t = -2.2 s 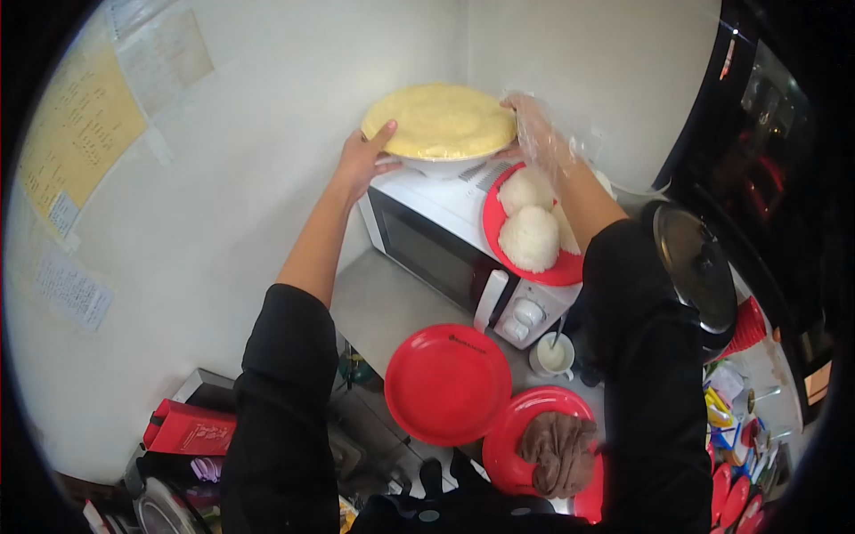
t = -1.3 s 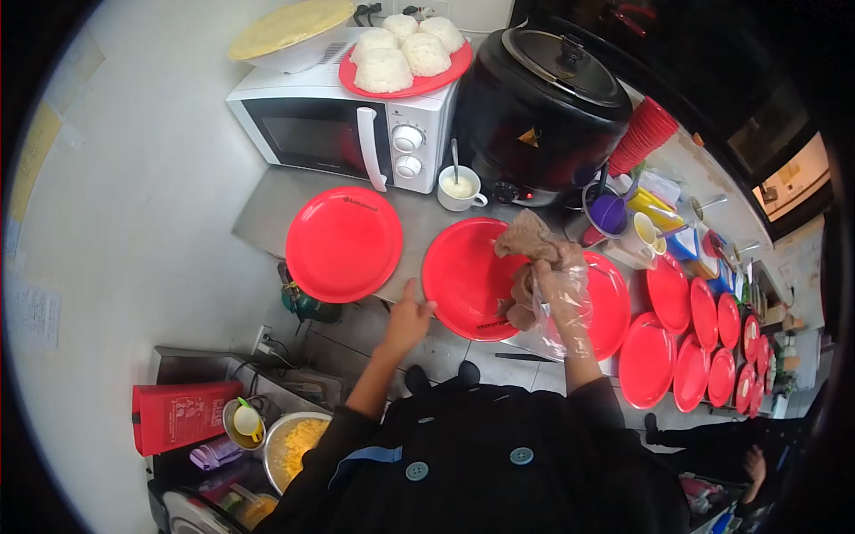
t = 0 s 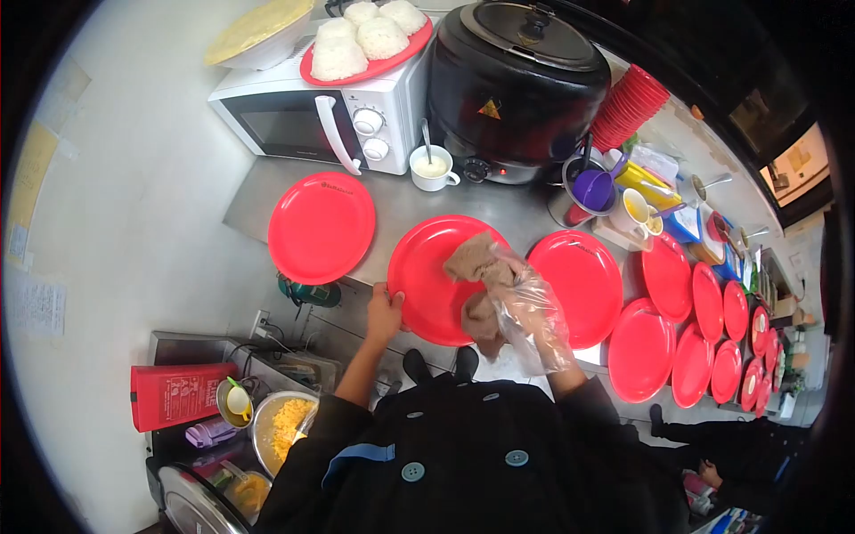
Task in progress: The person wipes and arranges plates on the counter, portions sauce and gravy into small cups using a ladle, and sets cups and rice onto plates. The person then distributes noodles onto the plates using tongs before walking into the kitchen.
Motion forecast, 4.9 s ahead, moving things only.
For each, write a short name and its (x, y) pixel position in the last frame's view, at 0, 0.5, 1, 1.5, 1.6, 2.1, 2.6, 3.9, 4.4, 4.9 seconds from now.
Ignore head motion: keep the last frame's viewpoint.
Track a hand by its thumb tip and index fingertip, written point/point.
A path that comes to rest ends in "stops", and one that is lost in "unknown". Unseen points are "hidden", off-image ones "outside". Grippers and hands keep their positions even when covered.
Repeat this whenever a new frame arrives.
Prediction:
round red plate: (322, 227) (322, 227) (322, 227) (322, 227) (322, 227) (322, 227) (324, 229) (352, 231) stops
round red plate: (452, 280) (446, 263) (451, 267) (456, 271) (457, 266) (460, 264) (460, 263) (468, 257) (477, 260) (477, 260)
brown cloth: (478, 283) (477, 238) (463, 323) (477, 280) (465, 280) (428, 288) (453, 315) (489, 341) (588, 421) (596, 461)
left hand: (402, 289)/(393, 284) (415, 302)/(384, 270) (392, 291)/(388, 280) (412, 292)/(399, 279) (414, 291)/(396, 275) (415, 297)/(395, 272) (318, 269)/(306, 268) (424, 285)/(408, 264) (553, 321)/(546, 322) (561, 347)/(539, 346)
right hand: (491, 284)/(492, 248) (471, 243)/(484, 211) (451, 340)/(433, 316) (493, 267)/(498, 222) (476, 296)/(465, 265) (426, 311)/(426, 273) (467, 324)/(451, 302) (494, 356)/(484, 335) (586, 432)/(596, 413) (602, 460)/(595, 455)

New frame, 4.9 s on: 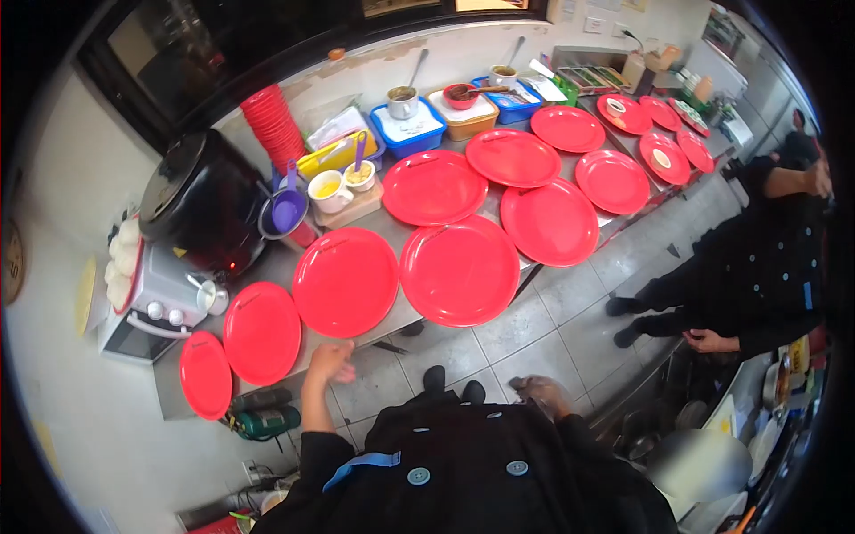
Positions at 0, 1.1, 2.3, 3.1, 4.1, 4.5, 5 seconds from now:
brown cloth: (526, 388) (548, 374) hidden hidden hidden hidden hidden
left hand: (351, 340)/(348, 351) (498, 330)/(506, 311) (502, 202)/(491, 239) unknown
right hand: (527, 385)/(521, 384) (546, 373)/(548, 374) unknown

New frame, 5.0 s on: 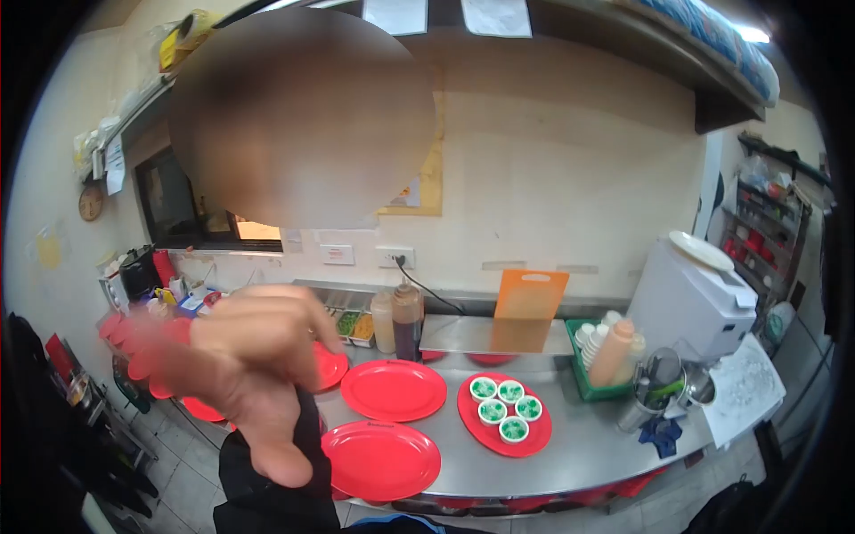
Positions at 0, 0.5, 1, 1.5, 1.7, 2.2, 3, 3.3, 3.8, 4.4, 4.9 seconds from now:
brown cloth: hidden hidden (628, 444) (619, 430) (621, 415) (637, 392) (669, 342) (649, 374) (662, 361) (649, 364) (629, 404)
small white ramekin: hidden hidden hidden hidden hidden (617, 306) (657, 343) (658, 359) (646, 363) (602, 353) (541, 331)
left hand: (272, 501)/(136, 287) (356, 401)/(383, 380) (586, 335)/(594, 327) (604, 332)/(624, 322) (606, 331)/(622, 318) (623, 306)/(622, 291) (668, 323)/(659, 339) (660, 354)/(662, 344) (648, 356)/(647, 348) (601, 366)/(600, 337) (592, 337)/(609, 317)

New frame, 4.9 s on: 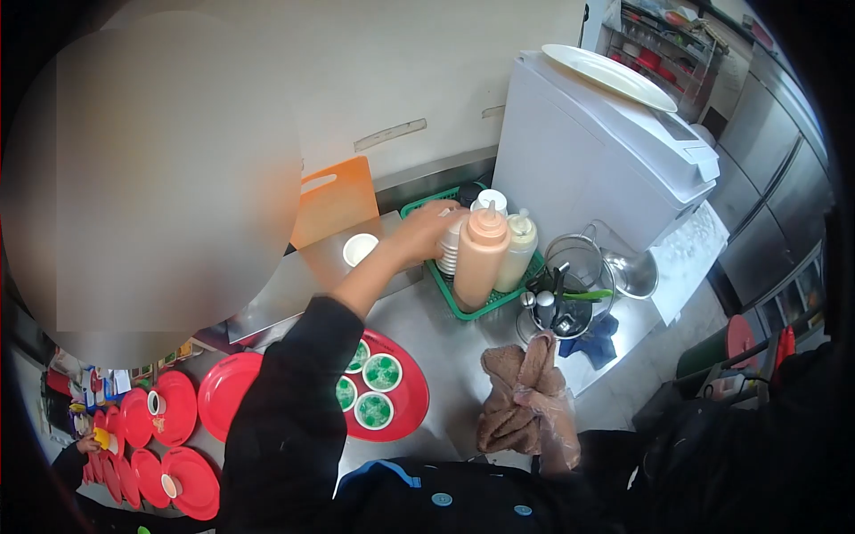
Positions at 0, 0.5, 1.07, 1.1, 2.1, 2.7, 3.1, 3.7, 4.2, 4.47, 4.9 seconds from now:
brown cloth: (517, 396) (517, 409) (527, 397) (527, 398) (579, 384) (527, 415) (507, 425) (473, 389) stops
small white ramekin: (361, 251) (361, 251) (361, 251) (361, 251) (361, 251) (361, 251) (361, 251) (361, 251) (248, 347) (188, 518) (368, 477)
small white ramekin: hidden (467, 213) (466, 152) (466, 153) (509, 378) (526, 435) (476, 383) (323, 462) outside outside (288, 497)
left hand: (437, 246)/(457, 207) (454, 232)/(478, 202) (476, 175)/(466, 126) (473, 175)/(463, 127) (492, 385)/(492, 377) (496, 464)/(503, 455) (464, 415)/(470, 404) (340, 483)/(327, 475) outside outside (290, 510)/(287, 505)
right hand: (527, 385)/(525, 369) (527, 402)/(523, 385) (519, 379)/(519, 350) (517, 374)/(520, 342) (497, 419)/(512, 380) (511, 404)/(501, 393) (507, 393)/(512, 373) (361, 290)/(366, 246) (247, 373)/(240, 326) (188, 523)/(172, 487) (364, 495)/(366, 458)

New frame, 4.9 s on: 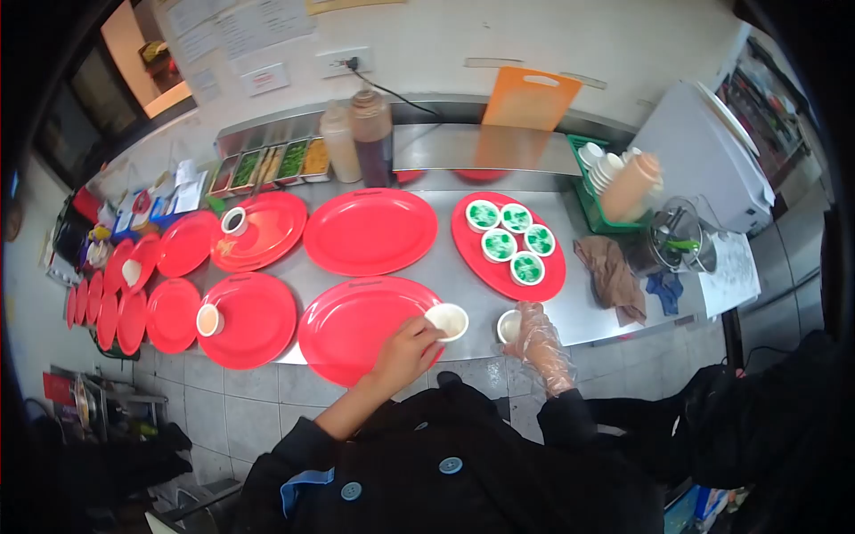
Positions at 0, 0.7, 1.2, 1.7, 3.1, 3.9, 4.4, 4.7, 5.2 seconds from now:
small white ramekin: (513, 327) (508, 320) (275, 404) (198, 443) (144, 395) (100, 316) (104, 312) (96, 332) (118, 305)
small white ramekin: (446, 322) (476, 296) (236, 402) (176, 446) (129, 395) (86, 316) (93, 314) (91, 334) (85, 333)
red plate with green dessert cups: (508, 246) (512, 243) (458, 246) (140, 224) (83, 151) (83, 151) (83, 151) hidden hidden
black-framed sliding window pane: (96, 96) (96, 96) (96, 96) (96, 96) (96, 96) (99, 115) (105, 142) stops
left hand: (436, 342)/(441, 332) (498, 312)/(484, 309) (260, 404)/(250, 410) (187, 444)/(185, 451) (134, 392)/(132, 397) (92, 315)/(88, 318) (98, 313)/(94, 317) (93, 335)/(92, 339) (84, 338)/(86, 336)
right hand: (505, 345)/(522, 304) (560, 265)/(555, 265) (552, 270)/(545, 257) (181, 209)/(185, 202) (129, 116)/(126, 111) (141, 107)/(136, 105) (99, 245)/(100, 245) (93, 316)/(97, 316) (121, 298)/(124, 293)

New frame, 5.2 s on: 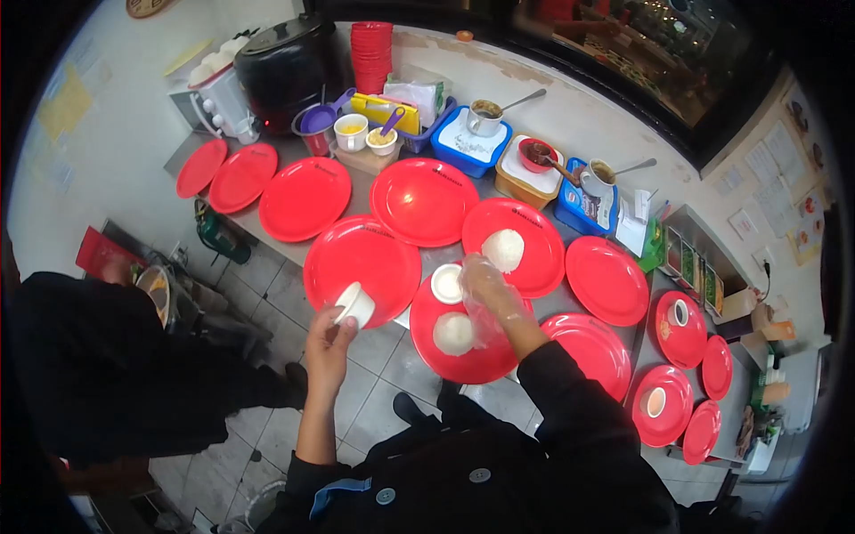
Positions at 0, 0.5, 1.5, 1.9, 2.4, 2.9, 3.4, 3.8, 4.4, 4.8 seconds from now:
small white ramekin: (353, 306) (455, 184) (494, 146) (507, 129) (529, 135) (547, 130) (549, 130) (545, 134) (532, 130) (519, 186)
small ladle with wooden handle: (556, 164) (551, 159) (545, 164) (561, 147) (573, 118) (567, 125) (569, 121) (567, 127) (572, 112) (547, 162)
left hand: (351, 319)/(346, 310) (463, 205)/(444, 193) (506, 157)/(486, 129) (516, 143)/(499, 110) (536, 147)/(515, 108) (558, 144)/(526, 105) (559, 144)/(529, 105) (557, 146)/(525, 109) (544, 142)/(511, 107) (524, 196)/(515, 166)
right hand: (466, 278)/(473, 271) (556, 154)/(570, 166) (554, 164)/(556, 167) (575, 154)/(572, 163) (594, 130)/(590, 133) (585, 138)/(586, 136) (587, 136)/(590, 130) (585, 141)/(581, 142) (595, 126)/(586, 130) (562, 160)/(561, 171)

